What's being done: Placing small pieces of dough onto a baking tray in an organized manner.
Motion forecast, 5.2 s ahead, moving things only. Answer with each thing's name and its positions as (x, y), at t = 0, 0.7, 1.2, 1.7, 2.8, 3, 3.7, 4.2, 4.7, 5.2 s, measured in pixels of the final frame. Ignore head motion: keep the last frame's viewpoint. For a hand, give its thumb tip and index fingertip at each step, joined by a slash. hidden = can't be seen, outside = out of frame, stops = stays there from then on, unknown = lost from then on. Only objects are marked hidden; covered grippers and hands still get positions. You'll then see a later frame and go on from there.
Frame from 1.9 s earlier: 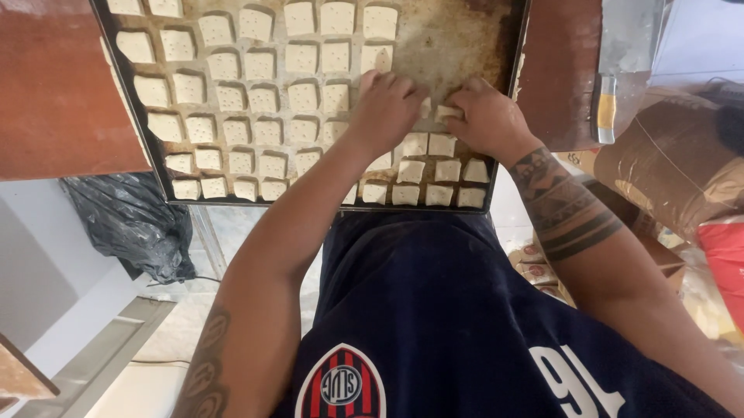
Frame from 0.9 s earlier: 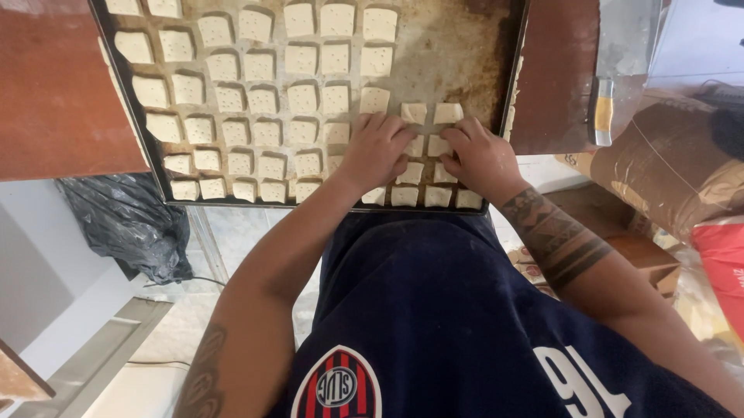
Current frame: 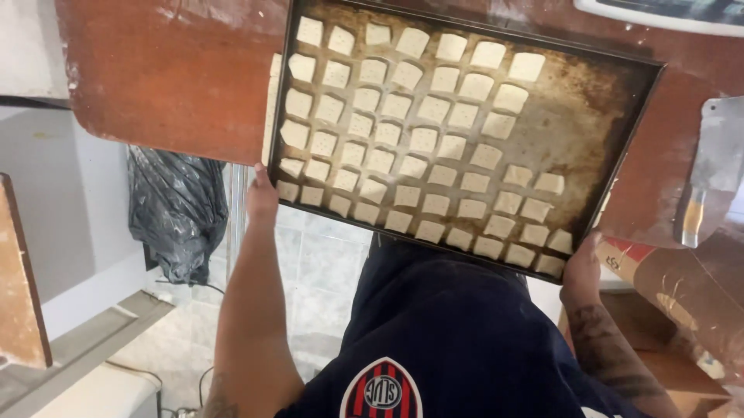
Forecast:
metal baking tray: (448, 139) (449, 137) (445, 140) (431, 133) stops
stack of dough squares: hidden hidden hidden (233, 51) (236, 77) (246, 70) (236, 111) (237, 103) (379, 138) (531, 146)
stack of dough squares: hidden hidden hidden (244, 59) (212, 68) (221, 90) (214, 108) (219, 105) (246, 111) (359, 183)
left hand: (261, 164)/(266, 181) (266, 164)/(278, 175) (226, 140)/(234, 139) (242, 69)/(246, 33) (218, 76)/(216, 52) (219, 99)/(231, 86) (212, 118)/(224, 101) (221, 119)/(219, 82) (241, 112)/(246, 97) (356, 185)/(358, 161)
right hand: (585, 249)/(590, 234) (615, 235)/(588, 254) (596, 233)/(598, 238) (252, 65)/(252, 34) (248, 94)/(252, 68) (256, 85)/(267, 71) (240, 124)/(250, 111) (246, 130)/(261, 103) (375, 165)/(390, 130) (541, 152)/(531, 137)

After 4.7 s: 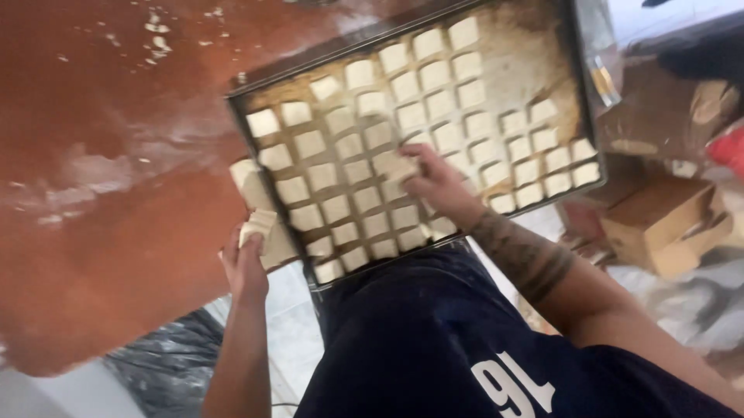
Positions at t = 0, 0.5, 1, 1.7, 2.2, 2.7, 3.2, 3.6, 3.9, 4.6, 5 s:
stack of dough squares: (401, 170) (512, 92) (511, 84) (505, 42) (525, 19) (540, 81) stops
stack of dough squares: (257, 229) (407, 216) (399, 220) (400, 221) (401, 219) (418, 207) (444, 203) (501, 182) (539, 71) (538, 27) (535, 12)
left hand: (255, 233)/(247, 217) (402, 222)/(387, 201) (400, 225)/(385, 209) (401, 227)/(384, 212) (401, 224)/(385, 212) (417, 213)/(400, 201) (441, 210)/(426, 194) (524, 182)/(461, 153) (480, 179)/(462, 166) (453, 196)/(442, 187) (448, 195)/(438, 187)
right hand: (406, 194)/(398, 156) (525, 90)/(504, 83) (510, 101)/(498, 68) (506, 57)/(494, 26) (525, 34)/outside (546, 91)/(529, 72) (545, 75)/(536, 76) (500, 205)/(480, 180) (529, 100)/(533, 62) (536, 50)/(529, 30) (530, 35)/(528, 13)

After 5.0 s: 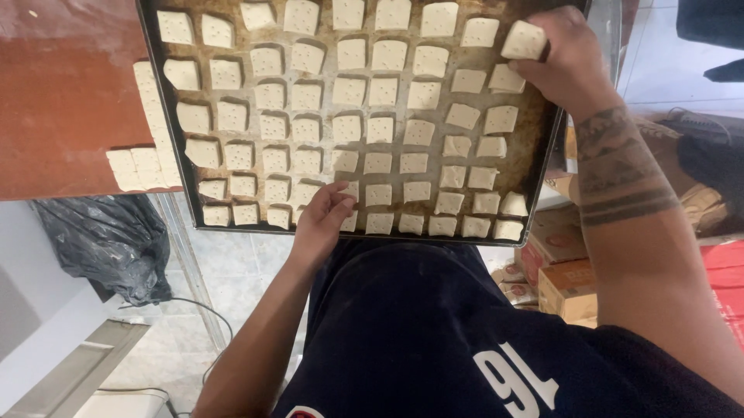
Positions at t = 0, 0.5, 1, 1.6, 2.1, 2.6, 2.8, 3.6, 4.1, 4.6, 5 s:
stack of dough squares: (524, 41) (521, 38) (563, 56) (518, 174) stops
square dough piece: (507, 79) (507, 79) (507, 79) (507, 79) (507, 79) (505, 79) (553, 79) (532, 137) (531, 140) stops
right hand: (518, 64)/(524, 37) (523, 59)/(525, 27) (542, 81)/(565, 59) (517, 190)/(521, 160) (521, 93)/(531, 60) (516, 90)/(521, 99) (549, 90)/(580, 41) (538, 114)/(556, 94) (475, 86)/(472, 67) (514, 86)/(509, 56) (504, 95)/(504, 67)

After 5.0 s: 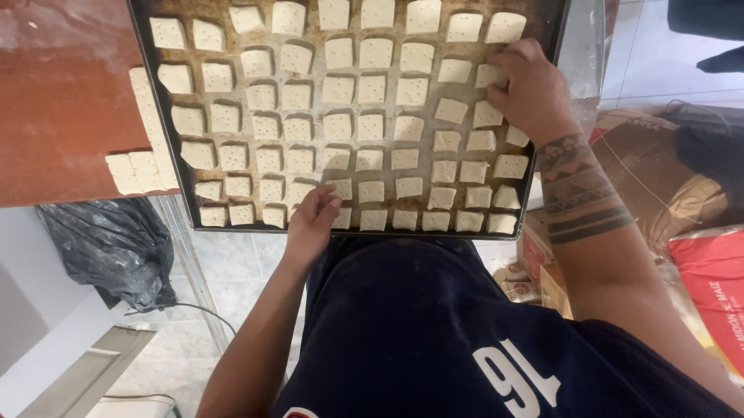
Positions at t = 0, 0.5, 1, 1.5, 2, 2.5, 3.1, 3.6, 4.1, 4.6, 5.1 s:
square dough piece: hidden hidden hidden hidden hidden (165, 161) hidden hidden (341, 194) (539, 89) (533, 83)
square dough piece: hidden hidden hidden hidden hidden hidden hidden hidden hidden (339, 225) (347, 243)
left hand: (336, 201)/(336, 190) (334, 207)/(332, 194) (327, 214)/(327, 202) (162, 194)/(157, 185) (161, 166)/(124, 143) (163, 168)/(152, 162) (157, 169)/(146, 127) (147, 123)/(119, 107) (334, 208)/(326, 200) (342, 202)/(346, 196) (351, 220)/(354, 216)
right hand: (493, 88)/(492, 61) (461, 77)/(450, 60) (465, 70)/(467, 44) (492, 147)/(484, 142) (411, 199)/(411, 190) (379, 216)/(384, 211) (379, 214)/(376, 202) (360, 215)/(363, 209) (335, 200)/(350, 207) (544, 93)/(546, 87) (540, 68)/(538, 70)

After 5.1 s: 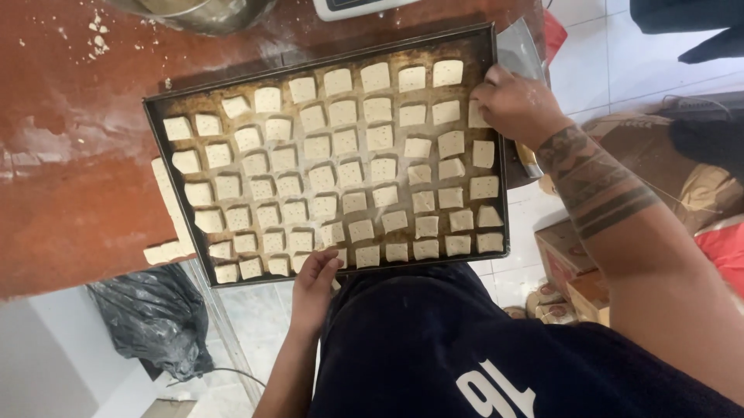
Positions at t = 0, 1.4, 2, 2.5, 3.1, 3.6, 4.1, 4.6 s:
metal baking tray: (337, 165) (337, 165) (337, 165) (337, 165) (337, 165) (337, 165) (337, 165) (361, 163)
square dough piece: (335, 283) (329, 284) (331, 283) (344, 247) (471, 63) (473, 54) stops
left hand: (335, 262)/(339, 257) (324, 263)/(327, 257) (325, 263)/(329, 258) (338, 248)/(344, 228) (333, 257)/(332, 241) (315, 288)/(314, 272) (224, 280)/(212, 281) (205, 245)/(230, 248)
right hand: (481, 100)/(482, 102) (411, 84)/(405, 61) (455, 85)/(442, 69) (392, 191)/(383, 180) (478, 70)/(481, 52) (478, 44)/(478, 39) (511, 149)/(526, 150) (529, 202)/(547, 176)

